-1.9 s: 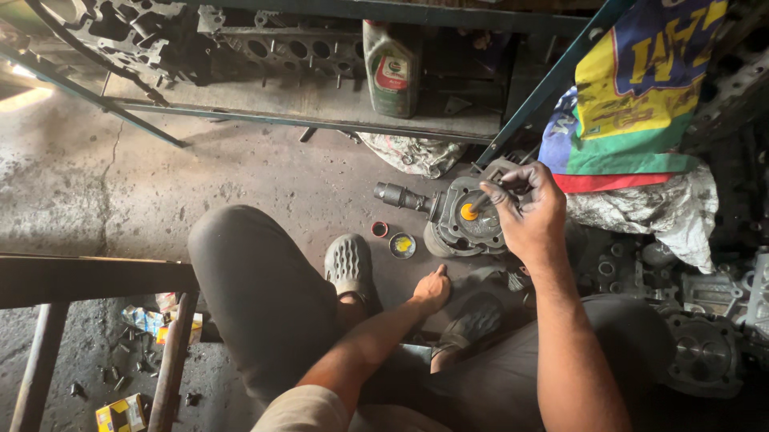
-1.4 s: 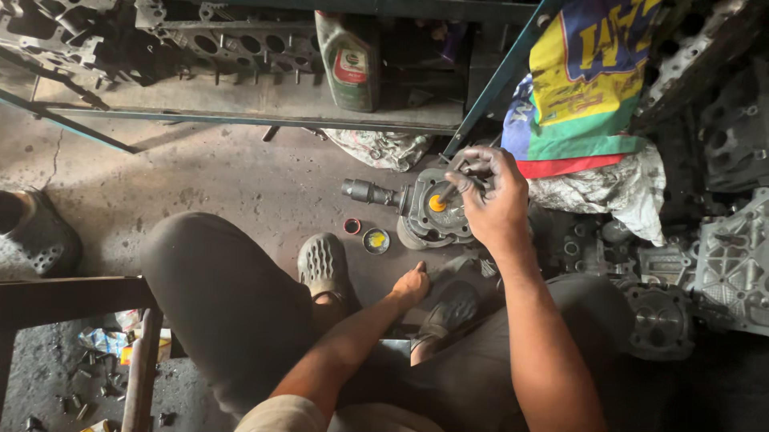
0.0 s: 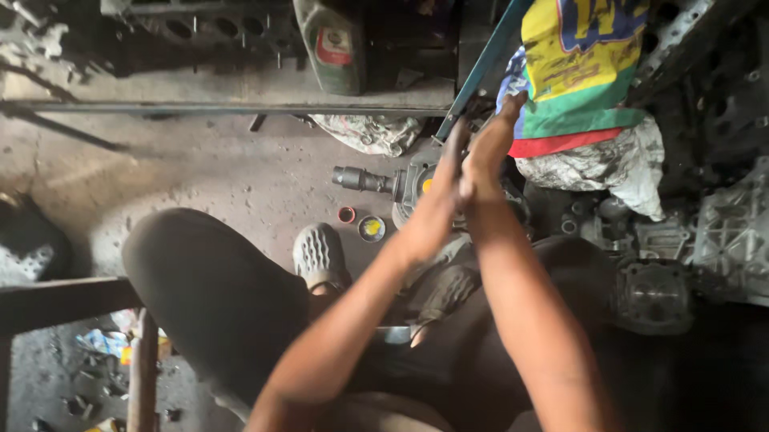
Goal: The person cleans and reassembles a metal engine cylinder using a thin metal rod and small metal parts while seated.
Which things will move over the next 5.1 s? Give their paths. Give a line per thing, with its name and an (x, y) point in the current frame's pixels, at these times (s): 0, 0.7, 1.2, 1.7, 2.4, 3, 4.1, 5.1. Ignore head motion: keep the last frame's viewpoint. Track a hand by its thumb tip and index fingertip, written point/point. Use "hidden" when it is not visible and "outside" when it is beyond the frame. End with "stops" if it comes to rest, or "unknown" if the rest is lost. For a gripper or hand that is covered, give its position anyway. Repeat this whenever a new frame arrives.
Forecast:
thin lapping rod with orange suction cup: (452, 175) hidden hidden (446, 159) (441, 173) (452, 167) (446, 158) (454, 180)
left hand: (468, 166)/(458, 108) (422, 53)/(451, 17) (440, 68)/(463, 44) (353, 164)/(387, 157) (401, 189)/(401, 183) (419, 181)/(403, 157) (393, 126)/(372, 90) (360, 94)/(344, 92)
right hand: (506, 106)/(504, 94) (459, 141)/(455, 123) (463, 146)/(452, 128) (466, 107)/(434, 132) (466, 113)/(463, 146) (513, 93)/(464, 105) (482, 114)/(466, 103) (461, 171)/(467, 164)

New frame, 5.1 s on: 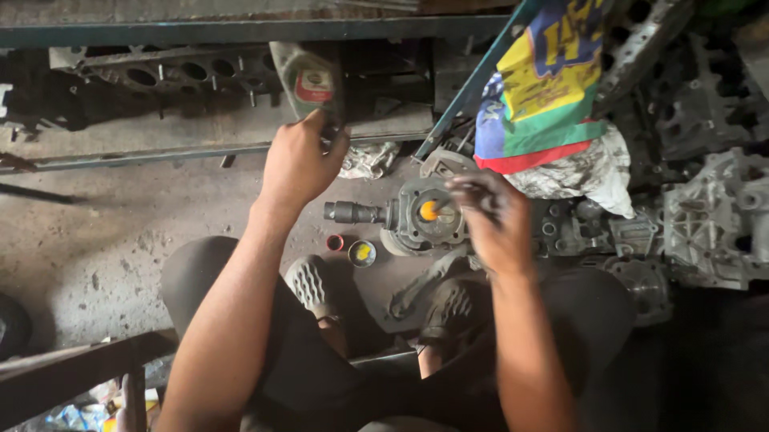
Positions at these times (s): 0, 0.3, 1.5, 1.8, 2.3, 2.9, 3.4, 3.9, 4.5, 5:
thin lapping rod with orange suction cup: (445, 203) (445, 204) (434, 199) (426, 198) (427, 210) (429, 204) (424, 202) (427, 201) (439, 197) (437, 193)
left hand: (344, 129)/(327, 127) (345, 129)/(327, 126) (347, 135)/(329, 130) (344, 135)/(328, 133) (344, 146)/(329, 137) (342, 145)/(324, 139) (347, 147)/(329, 141) (346, 149)/(331, 135) (346, 156)/(334, 145) (347, 157)/(333, 148)
right hand: (451, 194)/(455, 186) (452, 189)/(445, 188) (438, 188)/(449, 178) (446, 194)/(443, 183) (440, 196)/(441, 183) (468, 157)/(467, 190) (458, 166)/(464, 197) (458, 171)/(467, 198) (452, 189)/(446, 172) (462, 183)/(454, 180)

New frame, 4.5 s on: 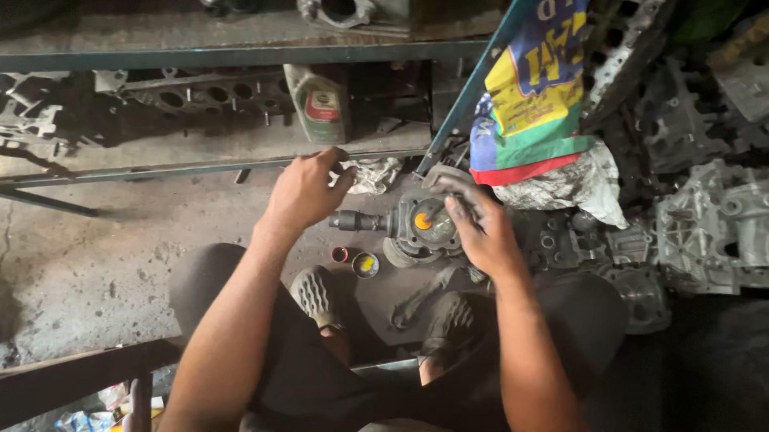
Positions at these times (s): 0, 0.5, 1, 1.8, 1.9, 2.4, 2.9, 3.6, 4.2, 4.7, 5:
left hand: (353, 174)/(343, 164) (354, 174)/(341, 166) (359, 176)/(347, 166) (354, 181)/(342, 166) (362, 186)/(352, 161) (324, 160)/(287, 99) (318, 142)/(311, 128) (335, 149)/(328, 144) (335, 151)/(329, 143) (342, 158)/(336, 149) (365, 249)/(362, 232)
right hand: (449, 203)/(443, 188) (458, 198)/(451, 195) (446, 199)/(440, 191) (455, 196)/(455, 189) (450, 191)/(450, 184) (440, 212)/(447, 183) (447, 205)/(445, 193) (441, 206)/(436, 198) (417, 213)/(436, 187) (437, 222)/(429, 208) (435, 209)/(435, 182)

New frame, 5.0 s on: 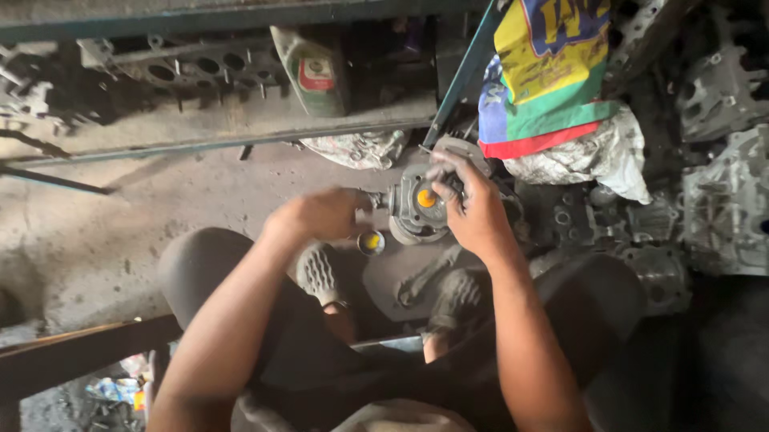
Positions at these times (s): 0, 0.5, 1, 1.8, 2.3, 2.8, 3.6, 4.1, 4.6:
thin lapping rod with orange suction cup: (435, 190) (442, 189) (440, 177) (441, 176) (439, 177) (440, 176) (438, 175) (433, 173) (431, 172)
left hand: (368, 230)/(365, 212) (361, 269)/(369, 242) (361, 270)/(369, 240) (360, 262)/(372, 241) (361, 259)/(374, 243) (361, 260)/(374, 244) (366, 264)/(364, 253) (388, 214)/(407, 191) (390, 215)/(407, 189)
right hand: (437, 187)/(436, 159) (428, 181)/(452, 152) (434, 181)/(463, 139) (438, 180)/(458, 146) (436, 181)/(453, 147) (436, 179)/(456, 147) (435, 178)/(450, 147) (439, 177)/(437, 146) (422, 178)/(433, 148)

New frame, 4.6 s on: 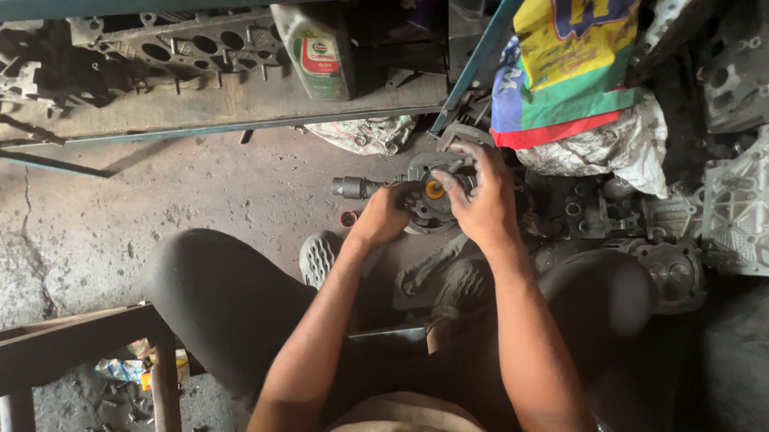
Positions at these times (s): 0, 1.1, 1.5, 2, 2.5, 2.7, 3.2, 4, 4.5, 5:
thin lapping rod with orange suction cup: (451, 172) (463, 168) (451, 176) (451, 174) (450, 175) (450, 181) (452, 183) (443, 189) (456, 192) (456, 190)
left hand: (402, 211)/(421, 183) (409, 215)/(421, 181) (410, 202)/(422, 182) (401, 205)/(417, 184) (406, 211)/(430, 192) (412, 268)/(429, 258) (423, 301)/(425, 282) (432, 268)/(429, 263) (429, 274)/(427, 266) (432, 279)/(430, 270)
right hand: (441, 177)/(455, 145) (478, 157)/(479, 147) (442, 171)/(451, 164) (442, 168)/(453, 159) (455, 172)/(452, 159) (437, 172)/(457, 159) (436, 175)/(464, 145) (441, 174)/(459, 147) (454, 178)/(464, 155) (465, 178)/(460, 155)

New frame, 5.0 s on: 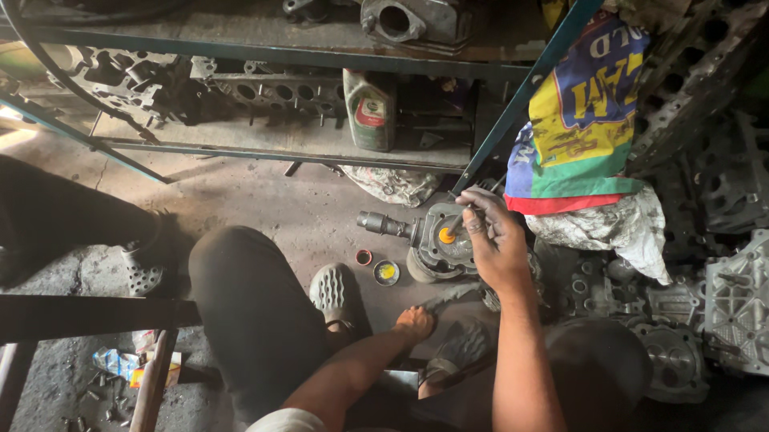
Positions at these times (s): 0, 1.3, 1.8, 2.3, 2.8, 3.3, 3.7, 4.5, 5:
thin lapping rod with orange suction cup: (459, 223) (459, 226) (473, 224) (475, 224) (471, 218) stops
left hand: (432, 326)/(431, 318) (460, 220)/(462, 198) (468, 229)/(455, 218) (467, 227)/(455, 216) (466, 225)/(451, 218) (462, 227)/(464, 214) (463, 227)/(461, 213) (466, 219)/(453, 212) (465, 217)/(452, 213)
right hand: (467, 214)/(465, 196) (470, 223)/(479, 198) (492, 223)/(489, 202) (486, 224)/(484, 204) (482, 223)/(481, 207) (482, 221)/(483, 207) (482, 222)/(481, 210) (481, 222)/(480, 209) (483, 230)/(479, 210)

